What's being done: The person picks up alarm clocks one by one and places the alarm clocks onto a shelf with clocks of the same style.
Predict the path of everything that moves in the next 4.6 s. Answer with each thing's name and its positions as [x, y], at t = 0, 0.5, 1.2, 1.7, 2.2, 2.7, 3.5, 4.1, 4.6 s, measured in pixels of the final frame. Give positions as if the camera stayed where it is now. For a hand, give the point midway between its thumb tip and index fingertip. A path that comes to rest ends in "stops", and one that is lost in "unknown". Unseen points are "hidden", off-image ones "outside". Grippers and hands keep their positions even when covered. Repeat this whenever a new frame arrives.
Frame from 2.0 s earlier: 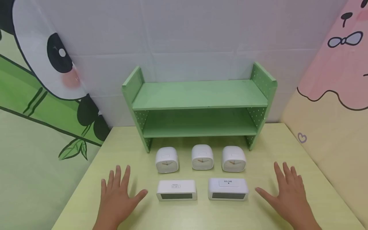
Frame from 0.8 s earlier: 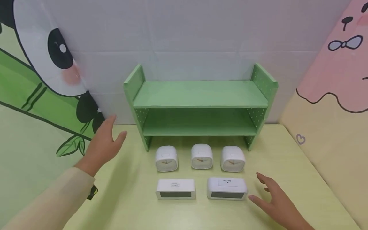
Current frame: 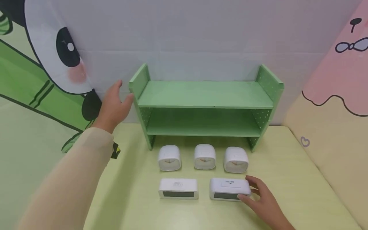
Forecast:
white rounded digital alarm clock: [230, 189] [230, 189] [231, 188] [231, 188] [231, 188] [231, 188] [231, 181] [226, 166] [220, 157]
left hand: [122, 85] [126, 83] [133, 79] stops
right hand: [236, 185] [237, 185] [237, 183] [237, 185] [236, 185] [236, 185] [238, 177] [234, 162] [227, 153]

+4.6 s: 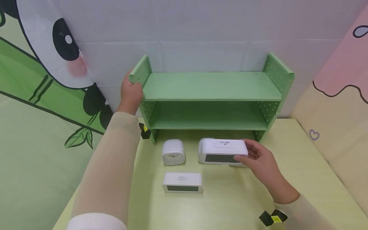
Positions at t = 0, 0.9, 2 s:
white rounded digital alarm clock: [224, 152] [214, 131] [198, 93]
right hand: [232, 148] [222, 127] [206, 88]

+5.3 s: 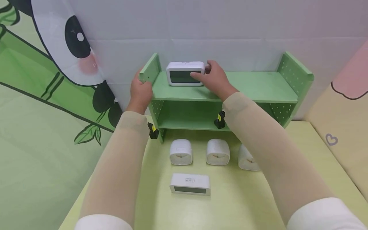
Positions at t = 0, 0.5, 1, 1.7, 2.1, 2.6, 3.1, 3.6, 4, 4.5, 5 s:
right hand: [195, 68] [200, 76] [196, 97] [195, 140] [197, 151] [194, 160] [195, 169] [197, 174] [198, 177] [199, 181] [199, 182]

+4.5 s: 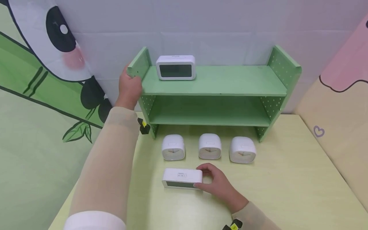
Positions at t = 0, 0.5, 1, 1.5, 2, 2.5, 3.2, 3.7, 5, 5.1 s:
white rectangular digital alarm clock: [182, 178] [182, 178] [183, 177] [183, 179] [188, 173] [195, 166] [213, 147] [224, 140] [235, 122] [237, 121]
right hand: [191, 176] [191, 177] [191, 176] [190, 175] [196, 169] [203, 162] [222, 145] [233, 138] [244, 118] [245, 117]

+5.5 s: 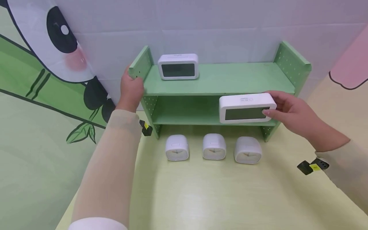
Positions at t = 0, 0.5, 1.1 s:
white rectangular digital alarm clock: [247, 109] [255, 95] [252, 85]
right hand: [256, 105] [264, 92] [261, 83]

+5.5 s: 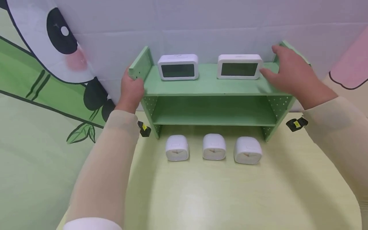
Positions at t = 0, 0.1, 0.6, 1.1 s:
left hand: [134, 71] [135, 71] [128, 107] [145, 140]
right hand: [264, 57] [268, 57] [288, 62] [291, 60]

